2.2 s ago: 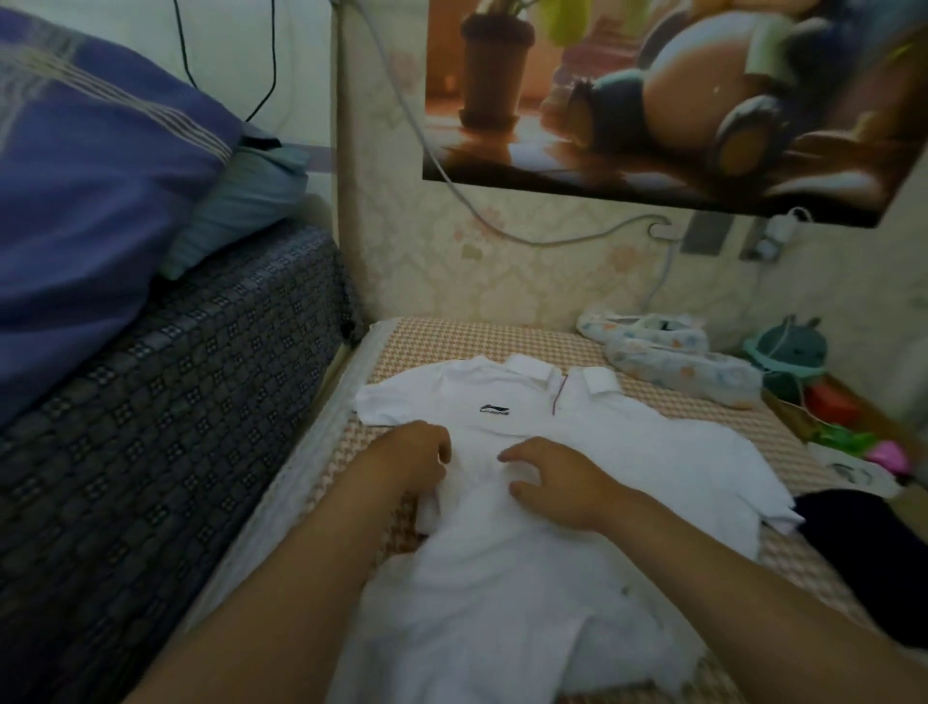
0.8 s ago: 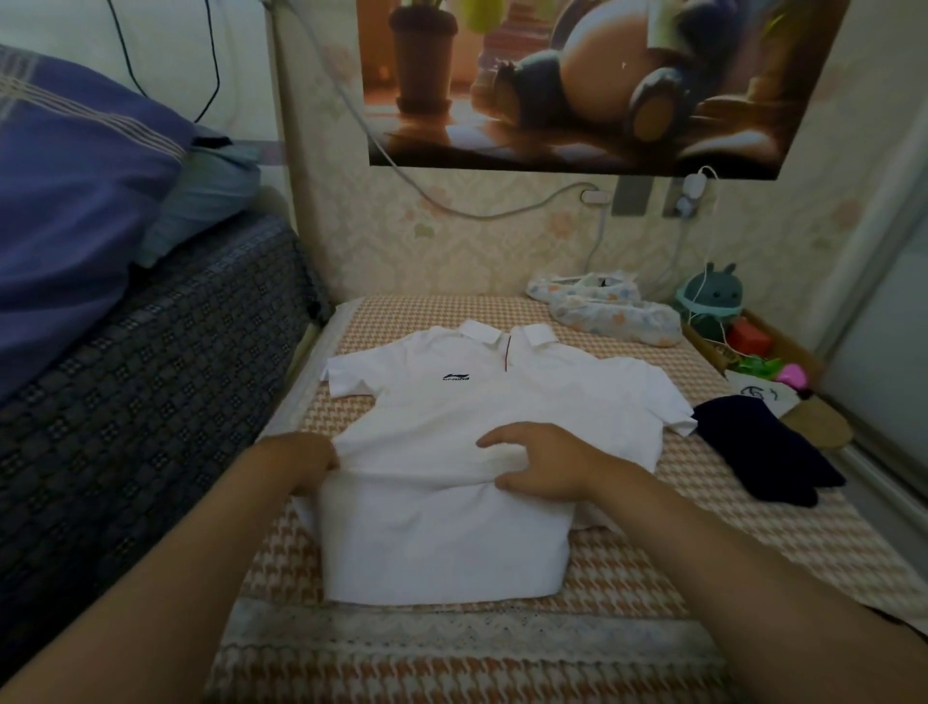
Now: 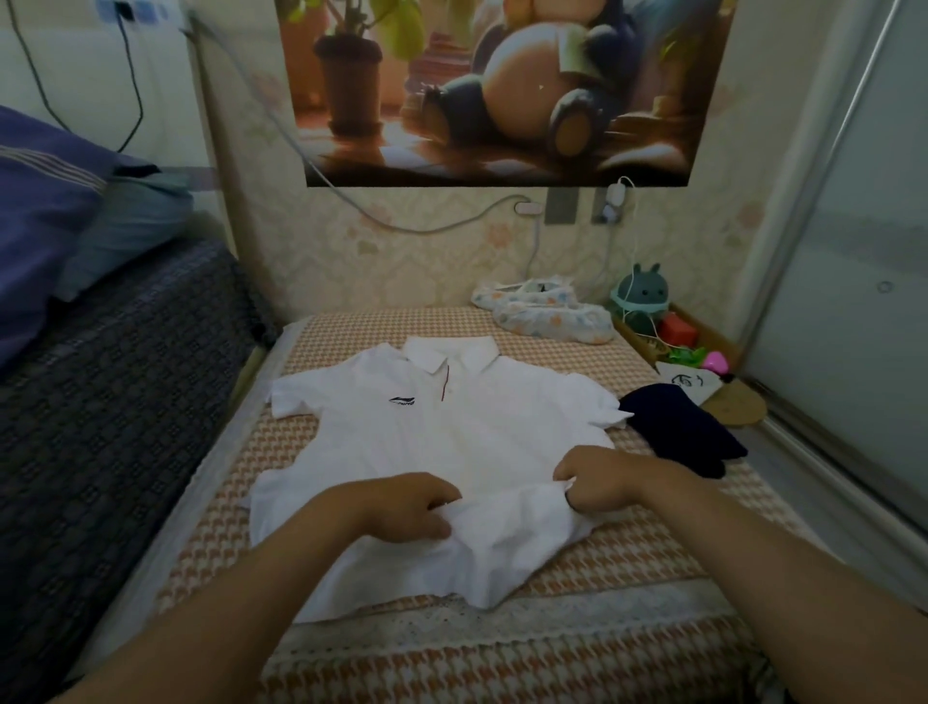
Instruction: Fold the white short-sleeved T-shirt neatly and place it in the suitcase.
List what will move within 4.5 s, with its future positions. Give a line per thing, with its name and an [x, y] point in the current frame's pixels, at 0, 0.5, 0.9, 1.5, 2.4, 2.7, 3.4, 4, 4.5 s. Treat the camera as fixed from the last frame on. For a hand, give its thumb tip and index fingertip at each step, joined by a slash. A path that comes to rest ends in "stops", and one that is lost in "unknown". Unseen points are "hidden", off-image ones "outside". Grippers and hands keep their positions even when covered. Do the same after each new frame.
white short-sleeved polo shirt: [442, 464] [455, 444] [453, 421] [447, 423] [458, 401] [449, 403] [450, 413] [434, 461] [437, 464]
left hand: [452, 527]/[457, 530] [412, 465]/[399, 457] [431, 402]/[413, 376] [366, 451]/[365, 448] [327, 419]/[309, 394] [288, 386]/[302, 402] [341, 465]/[338, 474] [305, 433]/[314, 438] [267, 427]/[265, 423]
right hand: [574, 496]/[587, 495] [540, 431]/[542, 445] [533, 394]/[533, 390] [503, 392]/[503, 392] [408, 471]/[402, 405] [442, 463]/[416, 400] [453, 472]/[422, 432] [400, 452]/[389, 448] [372, 427]/[368, 399]

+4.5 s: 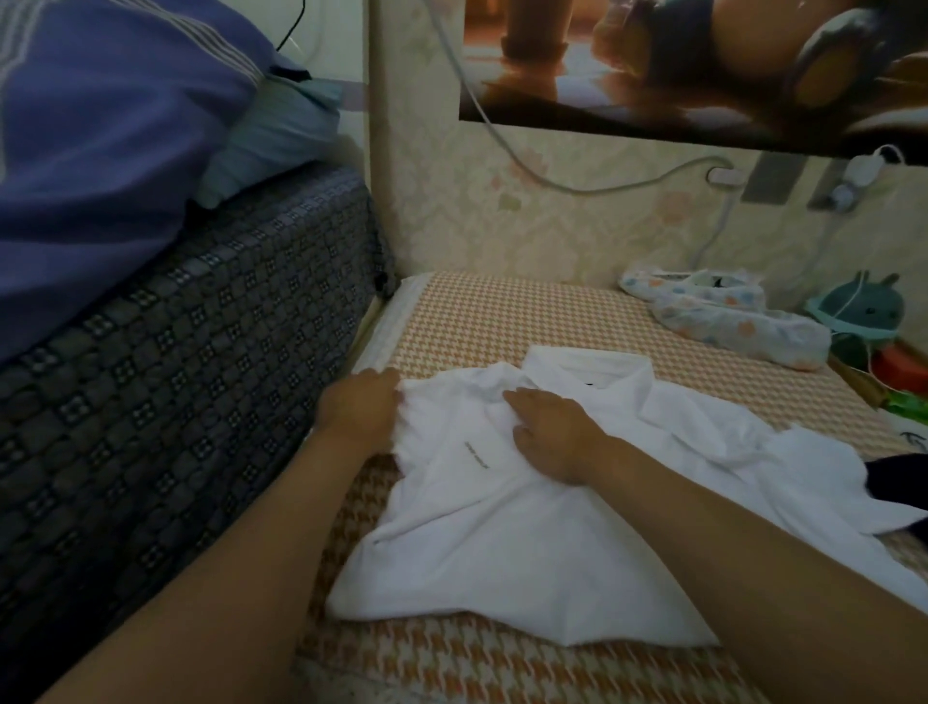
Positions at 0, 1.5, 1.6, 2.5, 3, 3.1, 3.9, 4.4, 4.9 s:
white short-sleeved polo shirt: [594, 494] [565, 483] [561, 484] [593, 473] [606, 487] [599, 485] [594, 521] [567, 518] [559, 508]
left hand: [392, 398]/[389, 393] [404, 337]/[406, 352] [439, 358]/[409, 357] [430, 411]/[421, 376] [358, 446]/[351, 471] [347, 482]/[327, 483] [402, 536]/[405, 553] [624, 451]/[629, 449] [650, 451]/[637, 406]
right hand: [514, 425]/[510, 387] [561, 369]/[559, 370] [551, 375]/[555, 372] [507, 428]/[506, 389] [487, 569]/[450, 478] [500, 575]/[444, 492] [507, 569]/[480, 517] [730, 440]/[719, 442] [746, 445]/[733, 408]

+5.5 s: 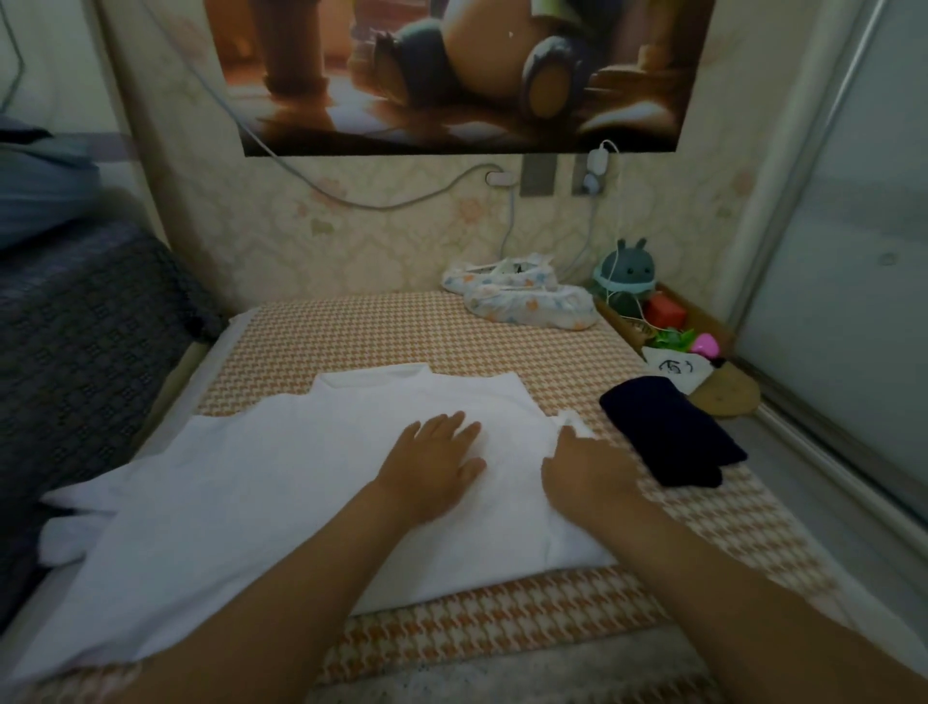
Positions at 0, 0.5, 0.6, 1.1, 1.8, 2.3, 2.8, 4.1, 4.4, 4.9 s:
white short-sleeved polo shirt: [348, 501] [356, 511] [352, 510] [364, 500] [352, 526] [369, 517] [378, 516] [378, 518] [369, 503] [349, 516]
left hand: [480, 456]/[477, 416] [501, 577]/[489, 498] [476, 564]/[462, 492] [157, 557]/[108, 553] [85, 568]/[80, 526] [258, 532]/[242, 520] [296, 451]/[279, 417] [659, 520]/[635, 528] [660, 500]/[626, 466] [513, 491]/[475, 479]
right hand: [560, 448]/[567, 438] [538, 483]/[521, 430] [476, 521]/[464, 463] [352, 625]/[372, 588] [373, 668]/[409, 670] [391, 535]/[403, 476] [405, 453]/[416, 411] [588, 441]/[615, 430] [598, 416]/[613, 407] [517, 406]/[506, 389]

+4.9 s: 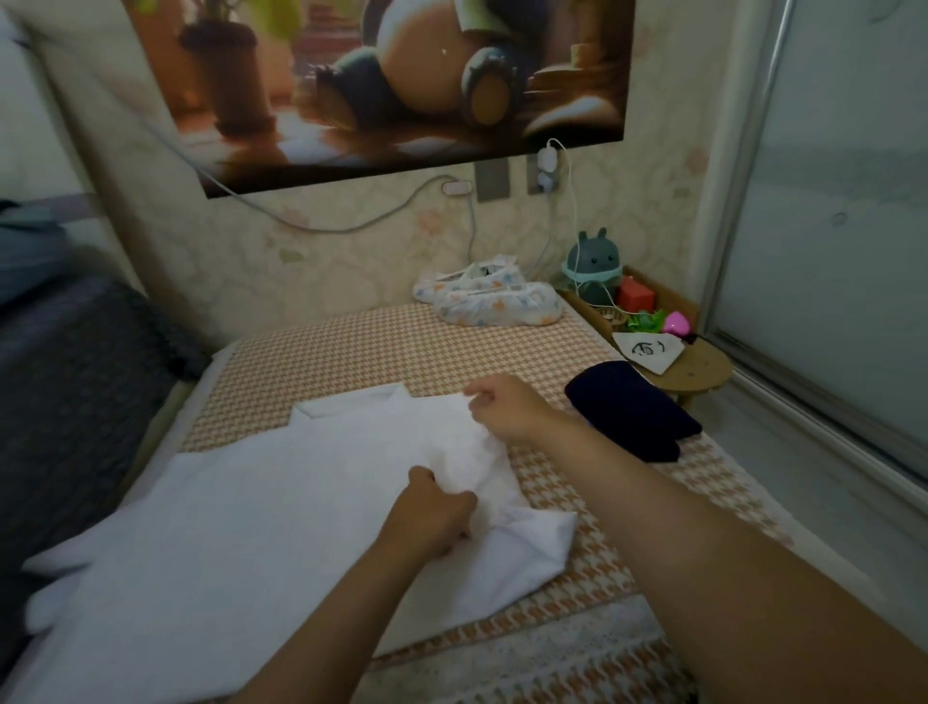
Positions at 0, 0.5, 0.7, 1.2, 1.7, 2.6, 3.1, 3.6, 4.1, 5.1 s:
white short-sleeved polo shirt: [319, 530] [324, 529] [315, 532] [323, 537] [350, 520] [359, 528] [272, 551] [245, 550] [213, 562] [255, 556]
left hand: [470, 487]/[438, 480] [460, 464]/[454, 442] [452, 451]/[439, 431] [481, 469]/[486, 445] [518, 416]/[516, 400] [446, 402]/[453, 399] [295, 465]/[309, 447] [319, 510]/[302, 462] [286, 581]/[270, 513] [308, 457]/[317, 447]
right hand: [473, 406]/[463, 391] [479, 469]/[488, 414] [474, 479]/[501, 470] [527, 496]/[541, 488] [543, 476]/[558, 483] [496, 480]/[509, 475] [283, 513]/[306, 527] [339, 538]/[344, 478] [362, 595]/[311, 533] [356, 458]/[363, 409]

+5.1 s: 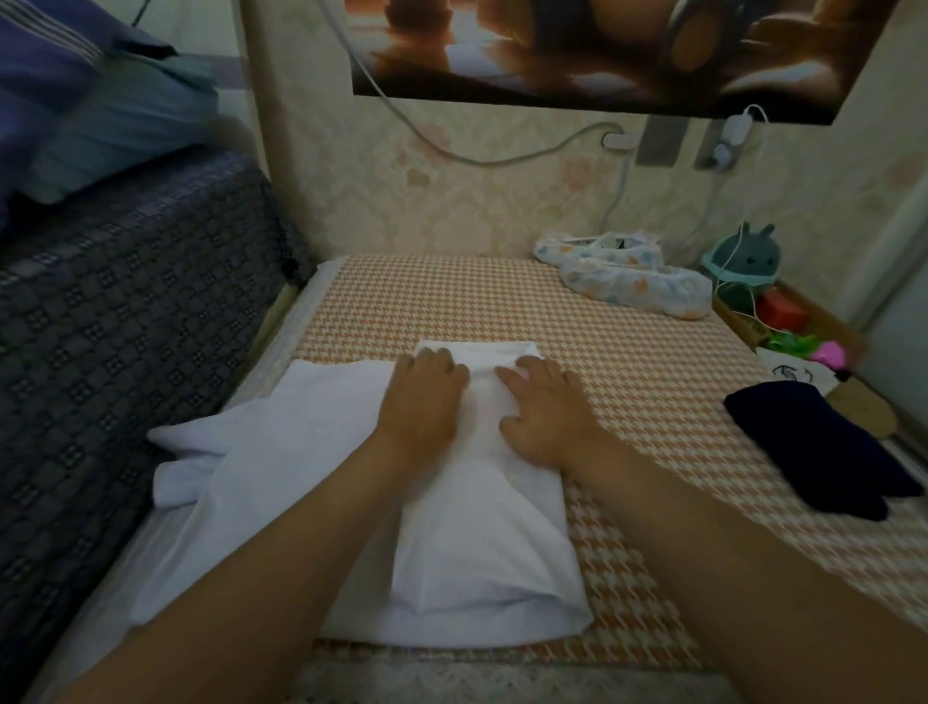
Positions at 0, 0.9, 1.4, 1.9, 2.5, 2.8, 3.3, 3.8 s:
white short-sleeved polo shirt: [392, 494] [390, 490] [390, 490] [412, 484] [540, 475] [520, 474] [532, 472] [508, 476]
left hand: [446, 401]/[453, 392] [639, 657]/[676, 628] [468, 446]/[453, 408] [571, 500]/[593, 500] [656, 437]/[663, 433] [580, 445]/[550, 395] [333, 423]/[321, 396] [344, 426]/[281, 400]
right hand: [499, 415]/[503, 363] [532, 427]/[523, 392] [513, 403]/[512, 370] [552, 373]/[538, 355] [629, 365]/[622, 336] [554, 408]/[551, 378] [395, 412]/[380, 385] [336, 390]/[321, 396]

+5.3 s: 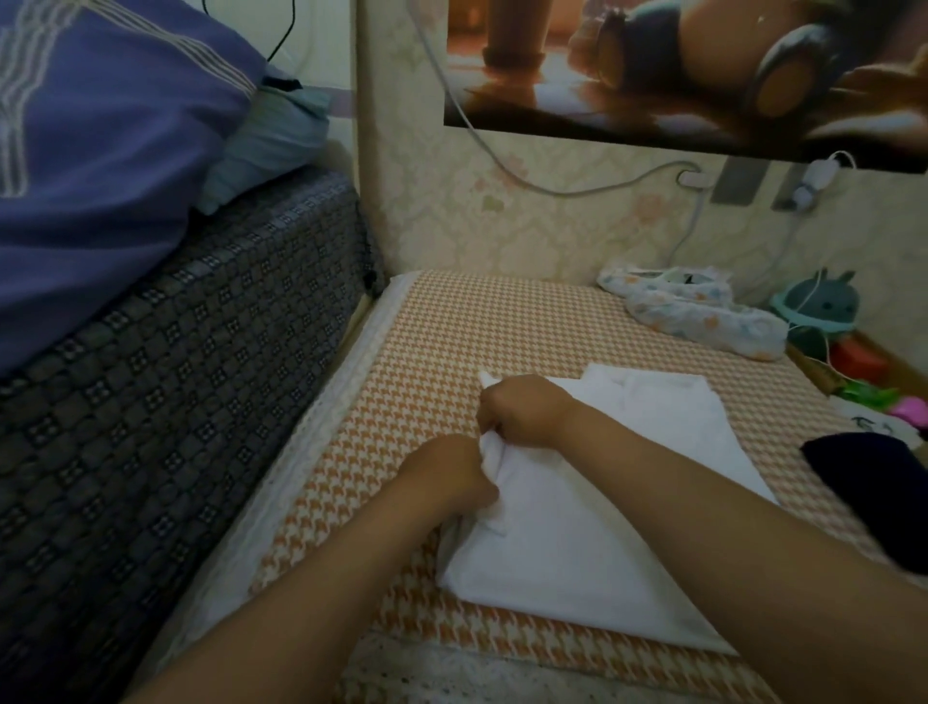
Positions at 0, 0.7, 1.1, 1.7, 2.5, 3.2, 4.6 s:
white short-sleeved polo shirt: [609, 501] [710, 513] [712, 507] [729, 506] [689, 517] [700, 513] [744, 535]
left hand: [492, 490]/[473, 478] [821, 517]/[821, 518] [787, 595]/[744, 518] [742, 650]/[723, 630] [660, 437]/[625, 403] [679, 449]/[650, 399] [692, 554]/[683, 572]
right hand: [501, 424]/[482, 425] [728, 462]/[717, 423] [747, 477]/[741, 451] [804, 526]/[790, 533] [712, 422]/[716, 407] [710, 462]/[699, 425] [815, 574]/[862, 599]

